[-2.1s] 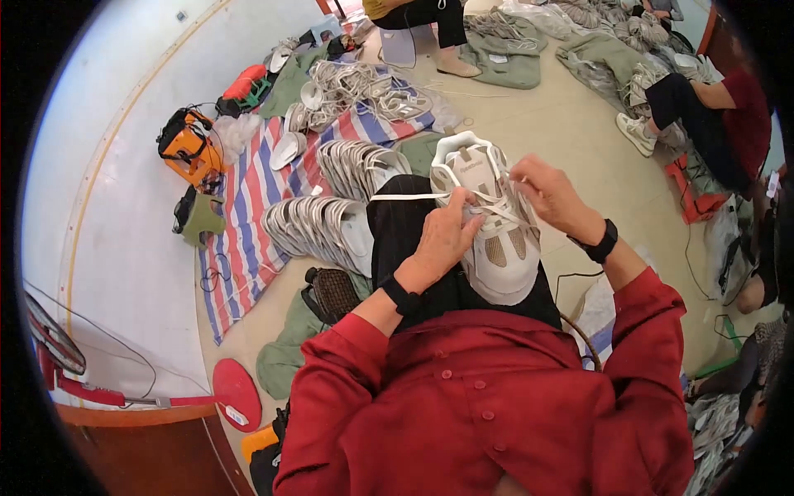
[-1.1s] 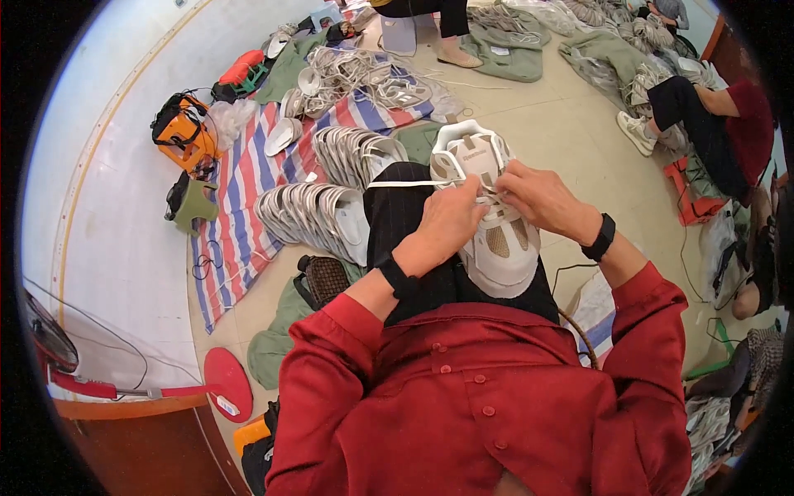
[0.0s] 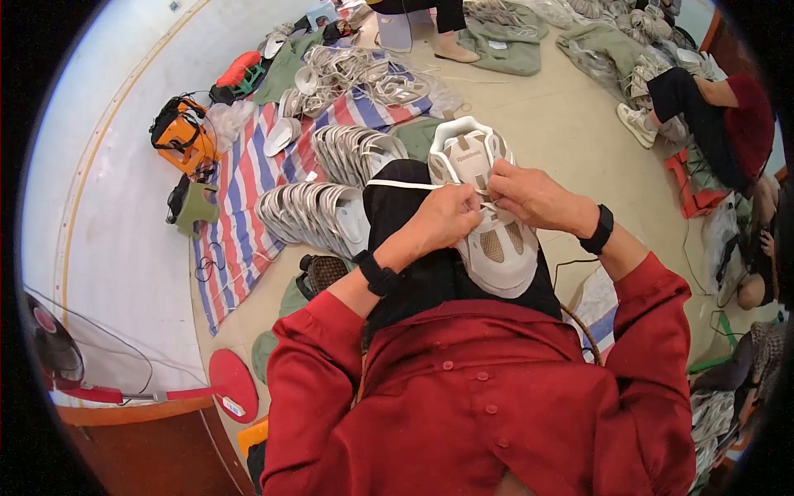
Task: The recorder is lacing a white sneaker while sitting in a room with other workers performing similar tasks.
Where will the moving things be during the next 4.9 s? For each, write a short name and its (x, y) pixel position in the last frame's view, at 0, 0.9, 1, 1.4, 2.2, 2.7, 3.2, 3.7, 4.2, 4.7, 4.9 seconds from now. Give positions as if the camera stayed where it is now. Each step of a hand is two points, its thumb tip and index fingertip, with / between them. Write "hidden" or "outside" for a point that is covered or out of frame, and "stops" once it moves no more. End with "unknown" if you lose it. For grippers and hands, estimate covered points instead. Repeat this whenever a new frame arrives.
white flat shoelace: (483, 196) (474, 230) (461, 222) (465, 199) (499, 211) (485, 207) (494, 210) (488, 208) (493, 206) (490, 198) (490, 197)
left hand: (477, 217)/(469, 214) (262, 434)/(252, 429) (218, 361)/(212, 353) (458, 274)/(477, 250) (495, 263)/(505, 246) (491, 264)/(503, 248) (488, 266)/(502, 247) (480, 264)/(496, 242) (468, 230)/(478, 208) (471, 223)/(476, 202) (473, 218)/(477, 204)
right hand: (498, 203)/(501, 194) (503, 204)/(499, 191) (501, 201)/(497, 190) (505, 214)/(506, 202) (614, 286)/(612, 279) (514, 200)/(521, 195) (578, 303)/(569, 309) (519, 228)/(521, 217) (528, 224)/(532, 216) (491, 131)/(490, 119) (500, 146)/(495, 131)

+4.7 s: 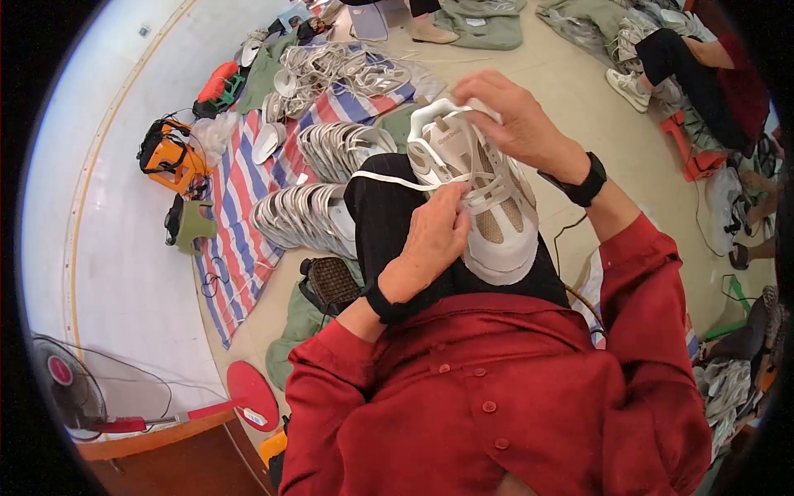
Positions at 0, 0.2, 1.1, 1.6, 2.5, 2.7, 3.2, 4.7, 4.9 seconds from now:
white flat shoelace: (479, 182) (478, 181) (469, 195) (457, 199) (465, 216) (464, 215) (443, 210) (510, 180) (511, 175)
left hand: (462, 210)/(465, 188) (463, 205)/(467, 190) (461, 210)/(451, 204) (402, 290)/(407, 278) outside outside (160, 318)/(154, 304) (504, 233)/(512, 222) (504, 232)/(512, 220)
right hand: (470, 110)/(467, 97) (482, 125)/(474, 109) (494, 202)/(491, 191) (469, 207)/(473, 198) (475, 208)/(480, 198) (479, 208)/(485, 198) (480, 204)/(488, 198) (673, 247)/(676, 244) (659, 255)/(661, 251)

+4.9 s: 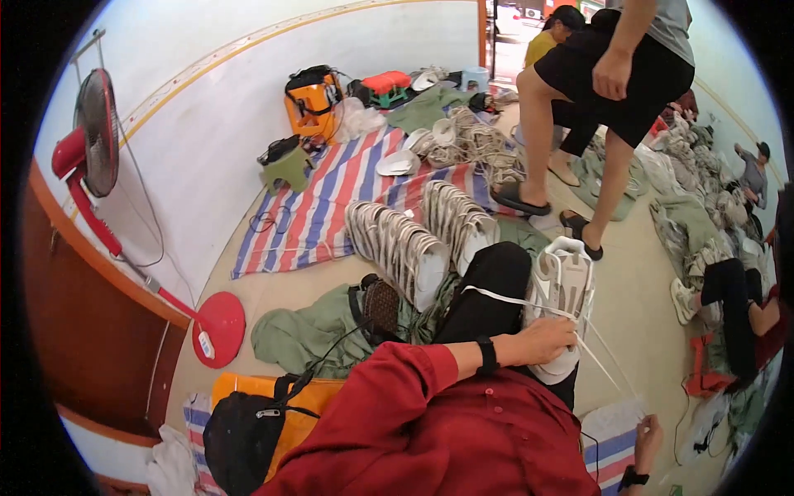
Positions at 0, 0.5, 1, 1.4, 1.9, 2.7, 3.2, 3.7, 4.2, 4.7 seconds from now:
white flat shoelace: (571, 319) (554, 311) (561, 313) (562, 311) (562, 316) (567, 315) (568, 316) (563, 316) (556, 309) (557, 306)
right hand: (641, 426)/(644, 423) (609, 342)/(608, 336) (589, 323)/(590, 330) (590, 330)/(592, 341) (608, 333)/(602, 340) (613, 330)/(606, 337) (596, 337)/(587, 346) (593, 338)/(594, 332) (571, 331)/(578, 329) (593, 296)/(593, 295)

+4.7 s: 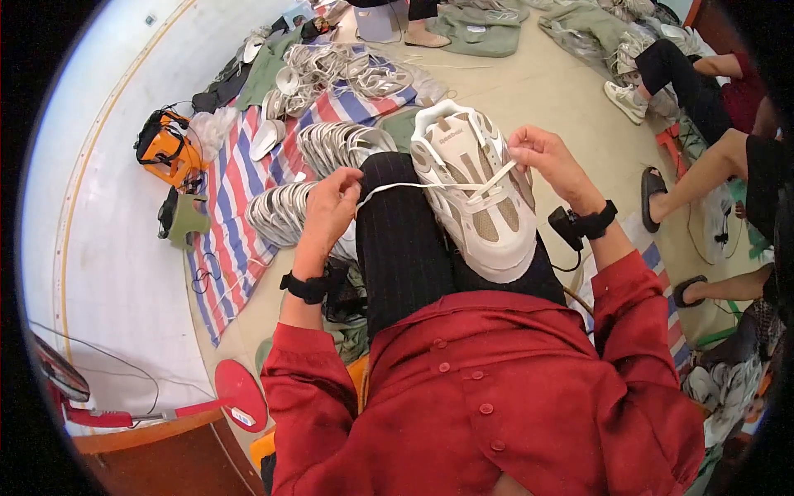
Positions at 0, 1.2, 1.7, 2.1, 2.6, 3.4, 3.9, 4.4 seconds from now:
white and beige sneaker upper: (475, 191) (473, 190) (475, 189) (478, 185) (486, 176) (485, 180) (478, 181) (452, 175)
white flat shoelace: (474, 188) (471, 186) (468, 190) (471, 189) (481, 177) (486, 179) (477, 179) (460, 175)
left hand: (359, 193)/(363, 184) (449, 194)/(457, 179) (432, 203)/(436, 196) (396, 220)/(402, 218) (367, 201)/(369, 202) (358, 217)/(353, 211) (294, 195)/(291, 200) (190, 204)/(186, 201)
right hand: (511, 154)/(511, 153) (494, 183)/(500, 176) (497, 181)/(505, 176) (505, 167)/(508, 171) (521, 152)/(520, 157) (542, 180)/(540, 177) (613, 207)/(614, 200) (645, 280)/(647, 279)

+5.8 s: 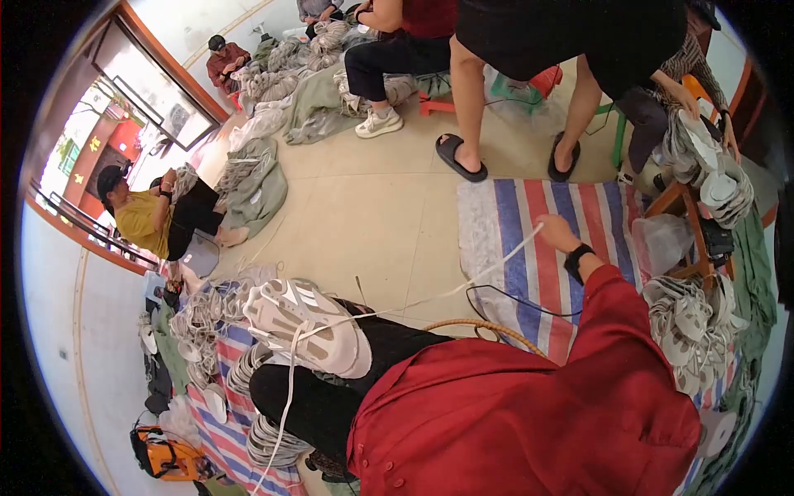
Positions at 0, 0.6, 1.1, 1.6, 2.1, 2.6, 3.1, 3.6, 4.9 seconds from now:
white and beige sneaker upper: (308, 327) (308, 327) (309, 329) (322, 327) (323, 326) (326, 325) (325, 323) (328, 321) (330, 314)
left hand: (205, 463)/(203, 465) (213, 415)/(213, 409) (275, 348)/(276, 345) (297, 359)/(296, 352) (293, 353)/(292, 352) (297, 355)/(294, 352) (295, 352)/(294, 351) (295, 353)/(290, 350) (294, 348)/(290, 336)
right hand: (540, 226)/(538, 225) (357, 292)/(355, 292) (339, 309)/(330, 311) (349, 307)/(340, 309) (311, 308)/(307, 308) (314, 307)/(315, 307) (311, 306)/(305, 309) (313, 305)/(308, 307) (312, 298)/(314, 295)

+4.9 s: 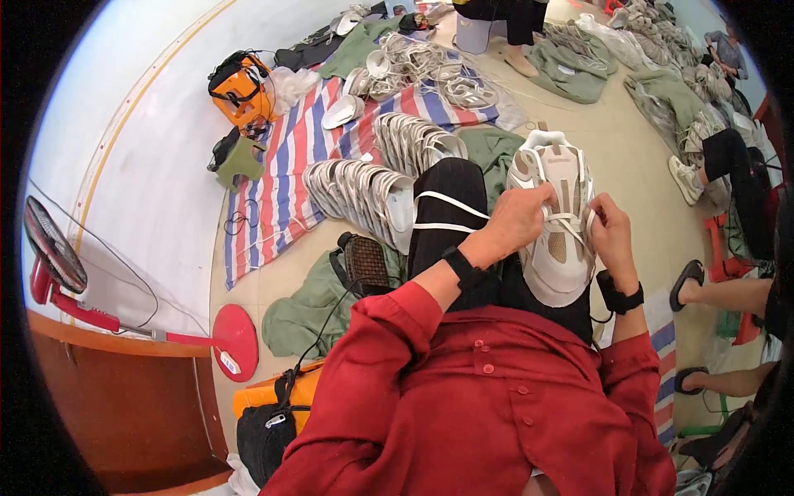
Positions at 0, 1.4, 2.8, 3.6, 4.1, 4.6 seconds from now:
white flat shoelace: (561, 219) (555, 227) (544, 230) stops
left hand: (537, 208)/(549, 199) (531, 214)/(546, 207) (523, 216)/(525, 213) stops
right hand: (592, 210)/(595, 210) (590, 215)/(587, 214) (569, 217)/(571, 214) (569, 216)/(570, 213) (570, 219)/(571, 212) (562, 215)/(565, 211)

